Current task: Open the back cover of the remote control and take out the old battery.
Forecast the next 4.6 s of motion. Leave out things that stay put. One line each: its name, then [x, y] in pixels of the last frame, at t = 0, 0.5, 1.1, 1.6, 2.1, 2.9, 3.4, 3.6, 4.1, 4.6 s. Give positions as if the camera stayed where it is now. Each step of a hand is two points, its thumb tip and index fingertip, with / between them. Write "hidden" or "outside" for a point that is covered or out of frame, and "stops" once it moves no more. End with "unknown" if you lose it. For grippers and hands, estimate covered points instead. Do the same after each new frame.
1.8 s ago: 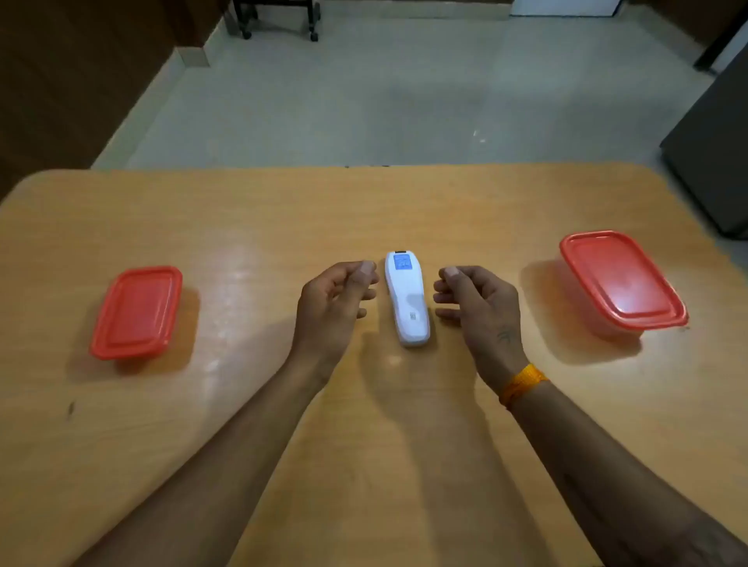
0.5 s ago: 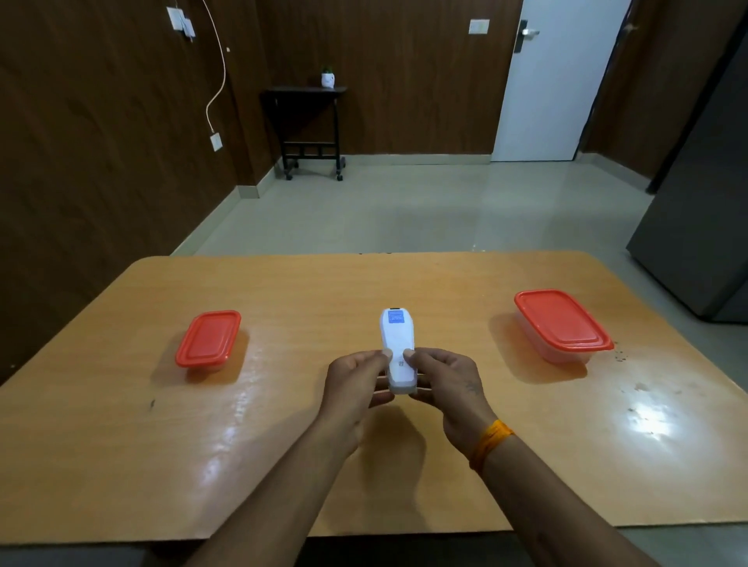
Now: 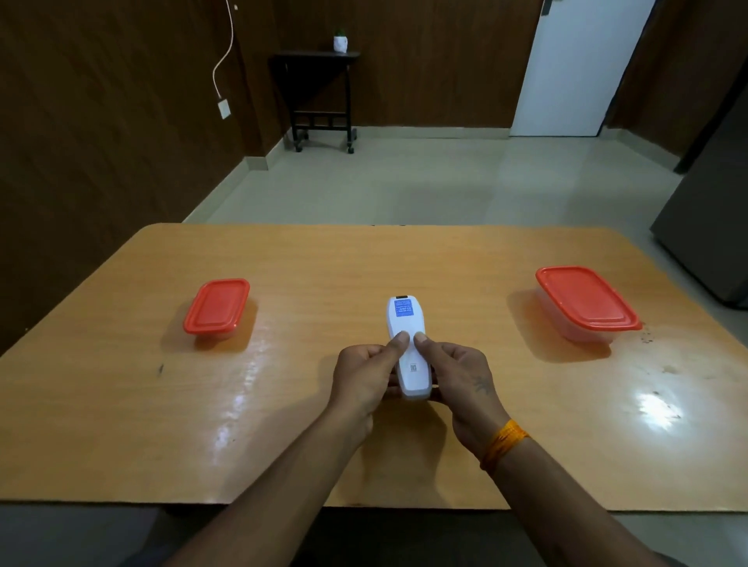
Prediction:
white remote control: [409, 346] [403, 343] [397, 347] [386, 344] [386, 370] stops
white battery cover: [414, 373] [409, 373] [405, 374] [401, 366] [443, 360] [447, 366] stops
blue battery: hidden hidden hidden hidden [391, 390] [384, 391] [385, 392] [385, 391] [369, 357] [371, 369]
left hand: [407, 335]/[411, 355] [402, 339]/[403, 355] [390, 334]/[392, 343] [383, 340]/[378, 347] [381, 361]/[378, 365] [379, 376]/[380, 368] [373, 380]/[380, 377] [370, 379]/[380, 378] [368, 367]/[370, 355] [370, 374]/[376, 358]
right hand: [418, 335]/[406, 357] [412, 339]/[403, 351] [409, 341]/[405, 346] [385, 370]/[400, 346] [431, 364]/[452, 364] [398, 379]/[400, 368] [398, 379]/[399, 375] [398, 377]/[400, 376] [395, 379]/[401, 370] [388, 386]/[381, 367]

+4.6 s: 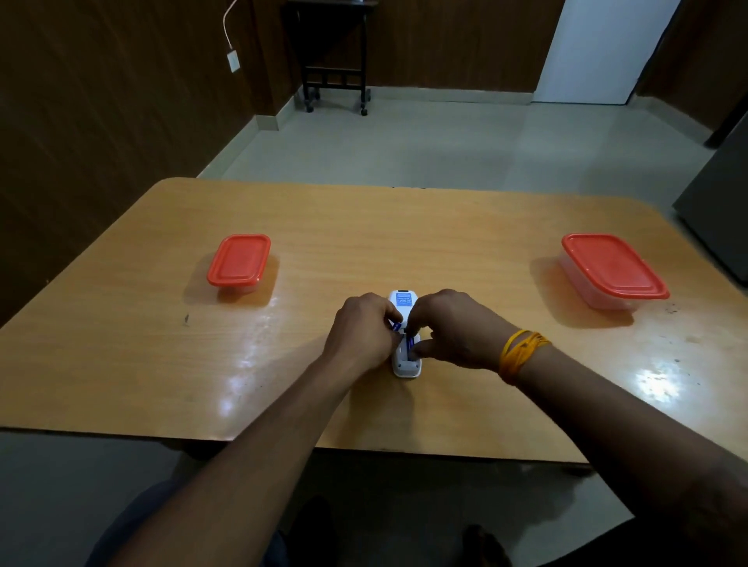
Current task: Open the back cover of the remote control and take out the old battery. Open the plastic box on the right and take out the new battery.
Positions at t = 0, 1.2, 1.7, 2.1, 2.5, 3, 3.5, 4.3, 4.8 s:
blue battery: [395, 326] [395, 327] [443, 348] [478, 370] [478, 368] [484, 373] stops
blue battery: [410, 346] hidden [479, 349] [497, 374] [493, 371] [496, 378] stops
large clear plastic box: [603, 289] [603, 289] [603, 289] [603, 289] [603, 289] [603, 289] [603, 289] [568, 295] [537, 309]
large red lid: [614, 265] [614, 265] [614, 265] [614, 265] [614, 265] [614, 265] [614, 265] [582, 269] [561, 284]
left hand: [394, 331]/[400, 316] [390, 334]/[400, 319] [439, 348]/[444, 335] [483, 366]/[473, 362] [481, 362]/[471, 349] [510, 356]/[503, 318] [615, 311]/[590, 278] [589, 316]/[537, 259] [583, 319]/[510, 273]
right hand: [412, 343]/[404, 324] [403, 357]/[412, 354] [485, 353]/[490, 355] [498, 378]/[506, 381] [490, 369]/[502, 375] [539, 335]/[540, 339] [645, 305]/[662, 295] [601, 300]/[611, 288] [579, 309]/[574, 299]

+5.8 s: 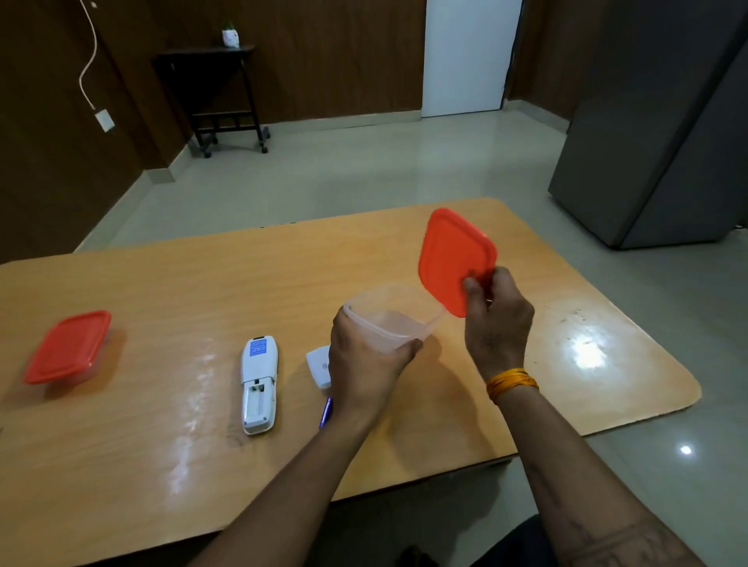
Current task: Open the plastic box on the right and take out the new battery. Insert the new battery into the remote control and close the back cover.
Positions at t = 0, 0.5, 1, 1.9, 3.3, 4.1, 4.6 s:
blue battery: [326, 412] [326, 412] [326, 412] [326, 411] hidden [390, 312] [390, 312]
blue battery: [345, 410] [345, 410] [345, 410] [342, 408] hidden [389, 320] [389, 320]
large clear plastic box: [393, 317] [403, 295] [406, 301] stops
large red lid: [456, 262] [495, 314] [474, 336] [483, 345] [483, 345] [479, 343] [490, 327]
left hand: [422, 341]/[354, 300] [428, 321]/[354, 301] [423, 337]/[352, 302] [327, 409]/[313, 411] [387, 306]/[383, 303] [477, 351]/[469, 356] [484, 323]/[468, 331]
right hand: [473, 278]/[477, 285] [536, 298]/[540, 290] [511, 311]/[524, 303] [339, 410]/[361, 408] [413, 308]/[425, 310] [504, 332]/[511, 336] [512, 313]/[512, 332]

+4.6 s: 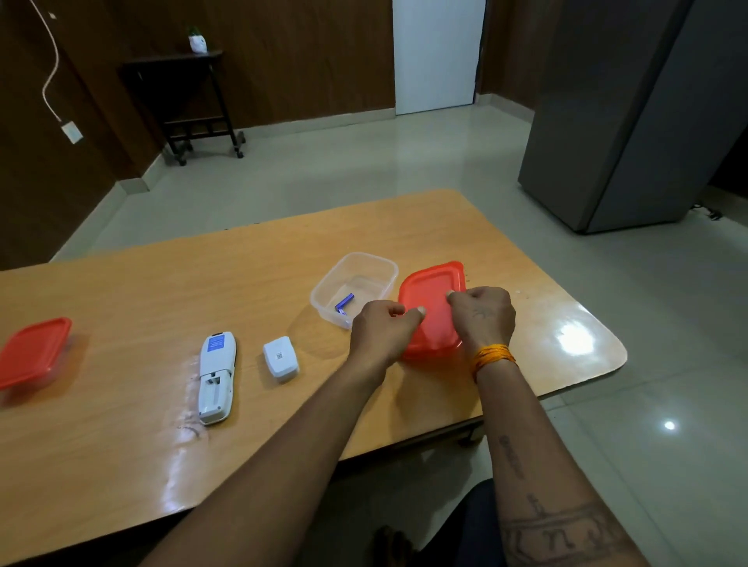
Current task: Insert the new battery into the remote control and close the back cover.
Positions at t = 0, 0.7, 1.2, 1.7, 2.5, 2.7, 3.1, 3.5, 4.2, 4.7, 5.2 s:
large clear plastic box: [354, 289] [354, 289] [354, 289] [341, 308] [338, 299] [334, 303] [346, 345] [350, 339] [397, 293] [432, 231] [444, 208]
large red lid: [431, 309] [363, 260] [360, 283] [357, 287] [348, 284] [343, 290] [353, 332] [355, 325] [396, 267] [431, 213] [444, 192]
left hand: [422, 305]/[413, 314] [329, 259]/[324, 261] [323, 275]/[323, 272] [321, 287]/[318, 291] [296, 253]/[318, 298] [291, 260]/[313, 307] [317, 257]/[323, 310] [321, 250]/[325, 301] [387, 294]/[368, 278] [428, 228]/[413, 218] [445, 202]/[432, 199]
right hand: [453, 294]/[454, 313] [403, 266]/[407, 248] [374, 281]/[392, 277] [373, 283]/[387, 283] [356, 258]/[353, 298] [349, 260]/[347, 297] [366, 252]/[372, 300] [374, 250]/[376, 295] [420, 265]/[415, 272] [453, 206]/[458, 213] [472, 186]/[467, 190]

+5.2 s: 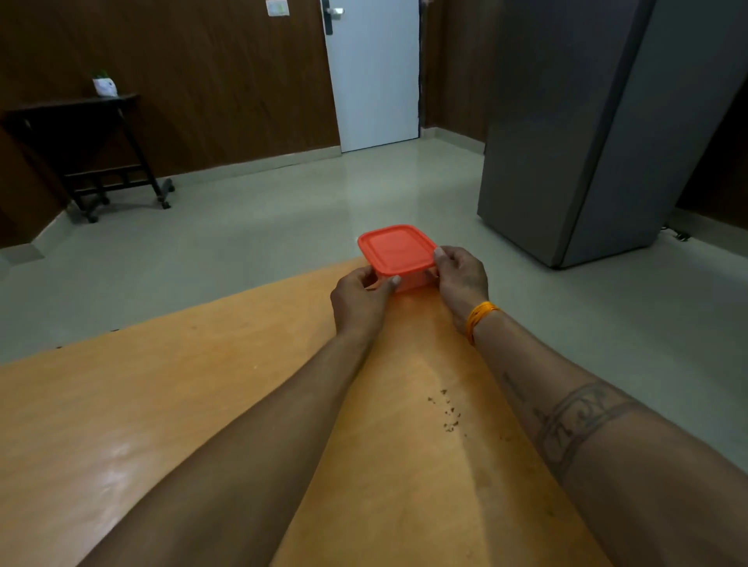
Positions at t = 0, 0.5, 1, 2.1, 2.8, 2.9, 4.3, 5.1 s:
left hand: [401, 277]/[382, 270] [386, 284]/[361, 287] [233, 386]/[270, 397] unknown
right hand: [438, 248]/[431, 253] [443, 263]/[443, 267] [362, 377]/[332, 388] outside outside outside unknown

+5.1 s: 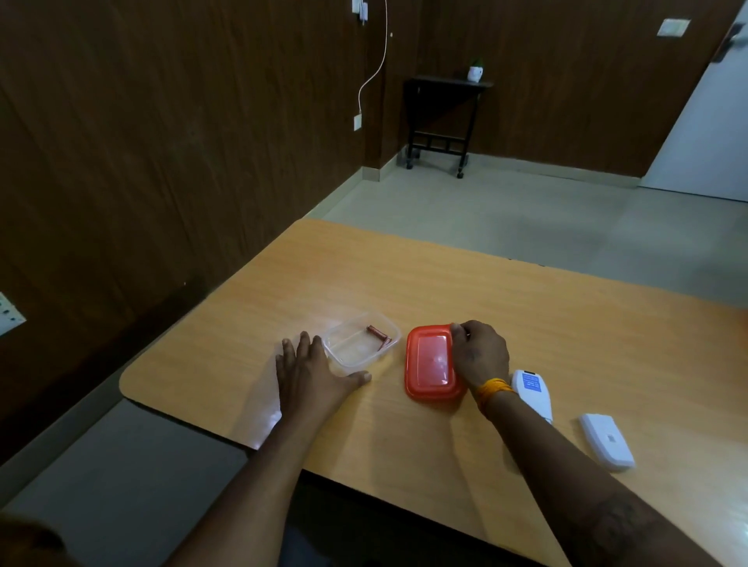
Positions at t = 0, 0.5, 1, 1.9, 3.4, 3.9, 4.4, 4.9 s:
red battery: [376, 333] [376, 333] [412, 345] [502, 375] [540, 431] [537, 433] stops
left hand: [369, 371]/[313, 331] [369, 371]/[308, 330] [369, 371]/[309, 330] [484, 424]/[453, 385] [517, 472]/[485, 434] [413, 432]/[381, 414] [406, 424]/[377, 393] [403, 426]/[376, 393]
right hand: [458, 322]/[455, 335] [381, 322]/[389, 316] [379, 329]/[379, 325] [502, 378]/[501, 364] [539, 428]/[544, 420] [433, 361]/[432, 350] [387, 330]/[371, 327] [373, 339]/[369, 335]

